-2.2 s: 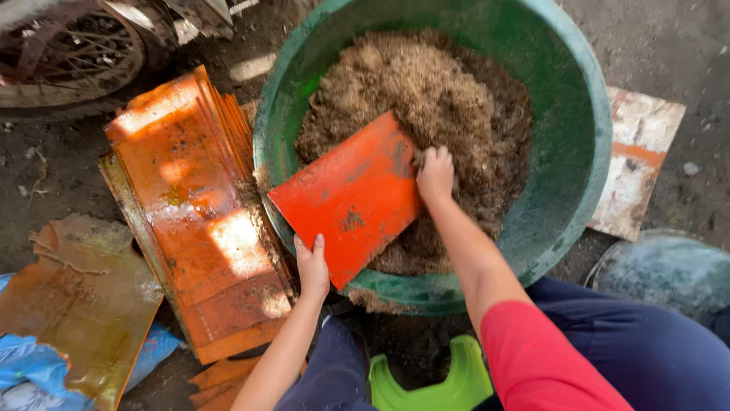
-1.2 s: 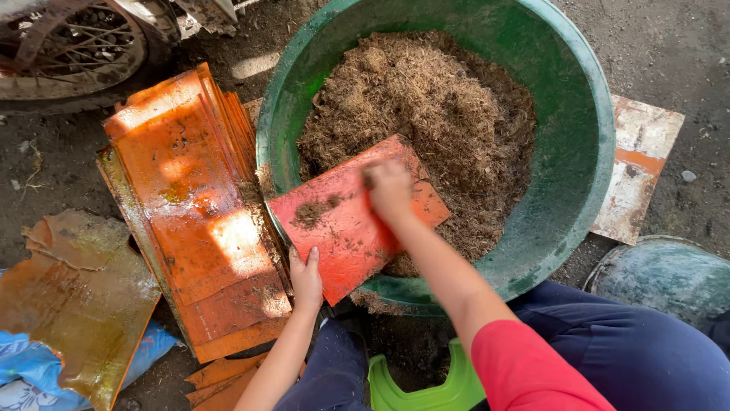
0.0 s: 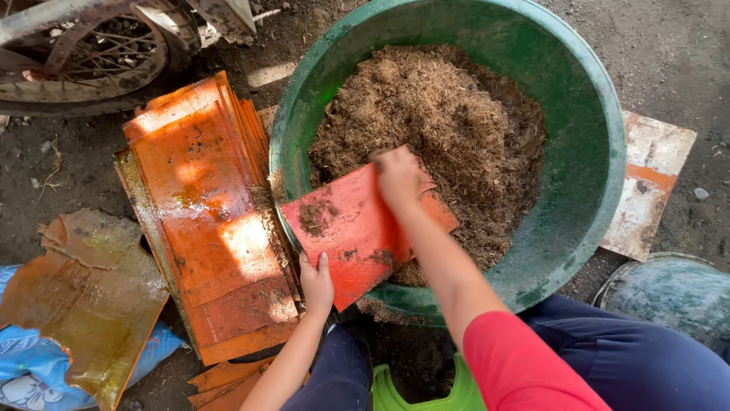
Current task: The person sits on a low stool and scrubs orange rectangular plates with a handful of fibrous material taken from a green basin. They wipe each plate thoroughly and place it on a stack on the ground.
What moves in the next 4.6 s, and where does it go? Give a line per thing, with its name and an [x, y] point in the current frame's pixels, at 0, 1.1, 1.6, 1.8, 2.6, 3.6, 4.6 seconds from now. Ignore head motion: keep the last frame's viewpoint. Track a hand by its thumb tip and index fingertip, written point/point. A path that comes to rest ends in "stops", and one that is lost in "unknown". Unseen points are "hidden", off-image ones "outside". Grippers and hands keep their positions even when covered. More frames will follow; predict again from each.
red-orange rectangular plate: [363, 226] [361, 222] [360, 219] [360, 220] [363, 216] [378, 208] [421, 196]
handful of brown fibre: [381, 161] [401, 207] [433, 191] [422, 197] [459, 202] [365, 145] hidden
left hand: [323, 252]/[302, 247] [324, 247]/[307, 240] [324, 245]/[303, 240] [323, 243]/[302, 239] [324, 239]/[308, 233] [355, 223]/[339, 208] [365, 233]/[367, 217]
right hand: [386, 161]/[377, 154] [402, 211]/[402, 205] [430, 189]/[432, 185] [419, 200]/[422, 197] [459, 202]/[464, 197] [375, 146]/[368, 129] [528, 110]/[503, 123]

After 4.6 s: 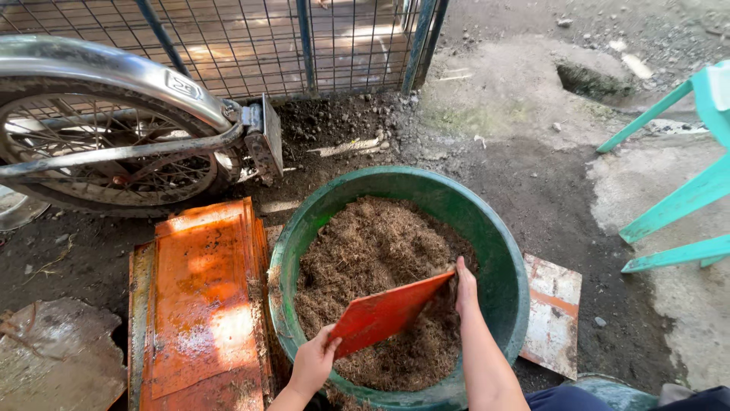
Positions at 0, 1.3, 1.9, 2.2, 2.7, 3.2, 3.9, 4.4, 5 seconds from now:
red-orange rectangular plate: [388, 312] [369, 289] [357, 288] [355, 287] [347, 302] [350, 271] [186, 288] outside [248, 276]
left hand: [339, 341]/[341, 328] [347, 262]/[340, 255] [322, 275]/[316, 269] [337, 269]/[331, 247] [351, 273]/[352, 268] [341, 245]/[333, 241] [65, 332]/[62, 328] outside [187, 318]/[185, 311]
right hand: [462, 253]/[447, 261] [393, 219]/[401, 226] [413, 242]/[399, 246] [410, 233]/[393, 246] [392, 262]/[383, 275] [404, 229]/[392, 239] [379, 305]/[386, 292] [397, 334]/[401, 319] [384, 344]/[390, 330]

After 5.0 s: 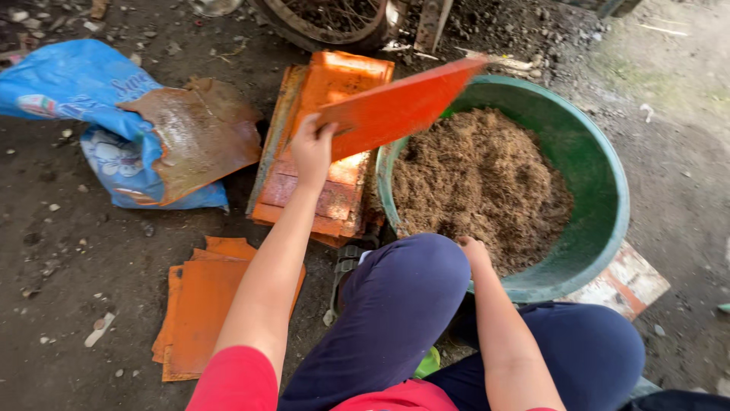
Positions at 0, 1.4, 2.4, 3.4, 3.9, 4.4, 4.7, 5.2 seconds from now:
red-orange rectangular plate: [390, 111] [232, 319] [233, 291] stops
orange tapered plate: [340, 97] [340, 97] [340, 97] [319, 101] [318, 70] [427, 129] [457, 137] [465, 155]
left hand: [331, 124]/[330, 120] [231, 253]/[208, 251] [355, 192]/[327, 167] [245, 135]/[247, 146] [242, 66]/[226, 44] [345, 107]/[338, 95] [375, 122]/[368, 112] [395, 124]/[389, 112]
right hand: [449, 240]/[457, 234] [443, 253]/[447, 248] [444, 249]/[446, 244] [450, 256]/[455, 251] [454, 246]/[463, 241] [448, 212]/[467, 187] [438, 223]/[450, 203] [465, 235]/[469, 230]

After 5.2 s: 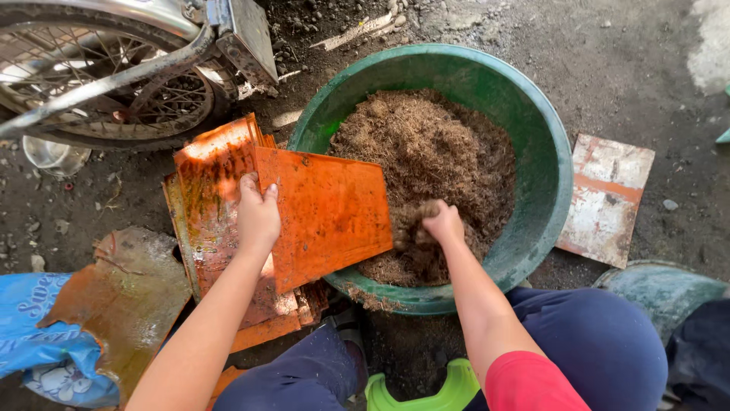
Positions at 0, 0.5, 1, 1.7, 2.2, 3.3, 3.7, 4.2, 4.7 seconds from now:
orange tapered plate: [325, 215] [354, 223] [348, 228] [350, 222] [351, 225] [356, 221] [361, 214] stops
handful of brown fibre: [423, 215] [329, 203] [429, 215] [422, 207] [366, 164] [350, 161] [325, 195] [306, 150] [355, 204]
left hand: [272, 186]/[260, 177] [290, 206]/[291, 201] [291, 217]/[294, 210] [300, 205]/[293, 194] [302, 210]/[291, 198] [297, 204]/[297, 194] [287, 192]/[304, 184] [286, 200]/[298, 193] [277, 202]/[302, 196]
right hand: [424, 222]/[428, 212] [316, 209]/[331, 190] [423, 206]/[436, 207] [402, 200]/[420, 203] [365, 164]/[359, 165] [345, 169]/[351, 155] [321, 207]/[321, 188] [302, 163]/[302, 143] [347, 213]/[350, 197]

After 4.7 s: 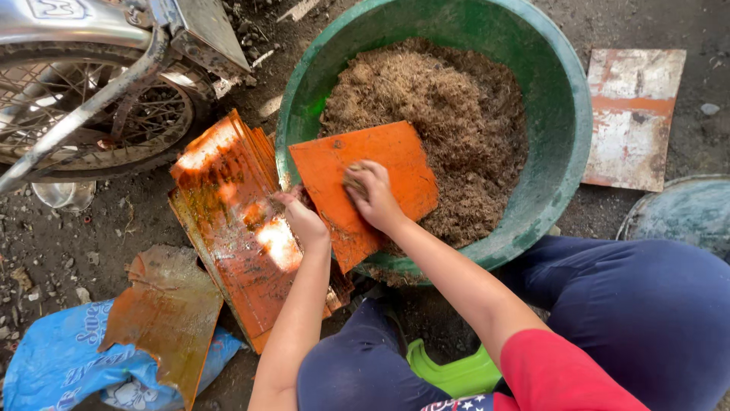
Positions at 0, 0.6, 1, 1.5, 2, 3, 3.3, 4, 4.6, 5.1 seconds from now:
orange tapered plate: [363, 188] [362, 183] [360, 189] [358, 193] [353, 197] [330, 218] [338, 213] [342, 214] [347, 205] [321, 209]
handful of brown fibre: [356, 180] [347, 246] [351, 251] [362, 228] [439, 176] [342, 180] [434, 158] [427, 135] [347, 154] [370, 163]
left hand: [276, 197]/[301, 183] [292, 174]/[311, 160] [290, 180]/[294, 174] [289, 186]/[293, 183] [295, 189]/[303, 195] [255, 221]/[265, 227] [262, 225]/[272, 232] [275, 226]/[277, 222] [280, 206]/[285, 221] [241, 223]/[239, 219]
right hand: [350, 191]/[349, 175] [346, 256]/[342, 241] [352, 263]/[350, 253] [352, 230]/[354, 224] [428, 173]/[436, 167] [330, 188]/[335, 168] [427, 144]/[437, 142] [411, 123]/[411, 130] [341, 168]/[335, 156] [433, 157]/[446, 129]

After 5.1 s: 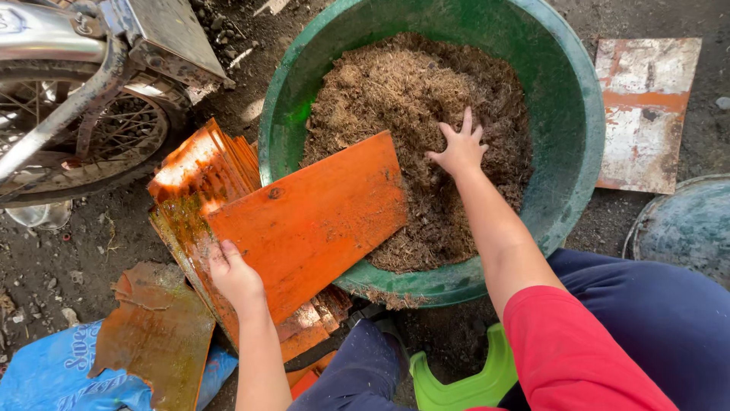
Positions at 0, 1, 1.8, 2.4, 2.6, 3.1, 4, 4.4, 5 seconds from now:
orange tapered plate: [311, 221] [317, 223] [321, 194] [340, 203] [368, 193] [357, 184] [363, 215] [354, 200] [318, 232]
handful of brown fibre: [362, 173] [395, 180] [346, 227] [391, 205] [410, 196] [431, 187] [429, 130] [480, 139] [417, 168]
left hand: [225, 243]/[223, 238] [248, 232]/[242, 225] [245, 170]/[259, 162] [303, 206]/[261, 162] [334, 278]/[364, 230] [349, 219]/[359, 216] [288, 228]/[285, 222] [277, 231]/[278, 227] [249, 229]/[249, 228]
right hand: [428, 158]/[441, 127] [388, 179]/[393, 169] [340, 233]/[336, 208] [383, 195]/[383, 187] [400, 185]/[407, 187] [421, 168]/[420, 170] [420, 120]/[417, 126] [473, 123]/[480, 126] [414, 184]/[425, 160]

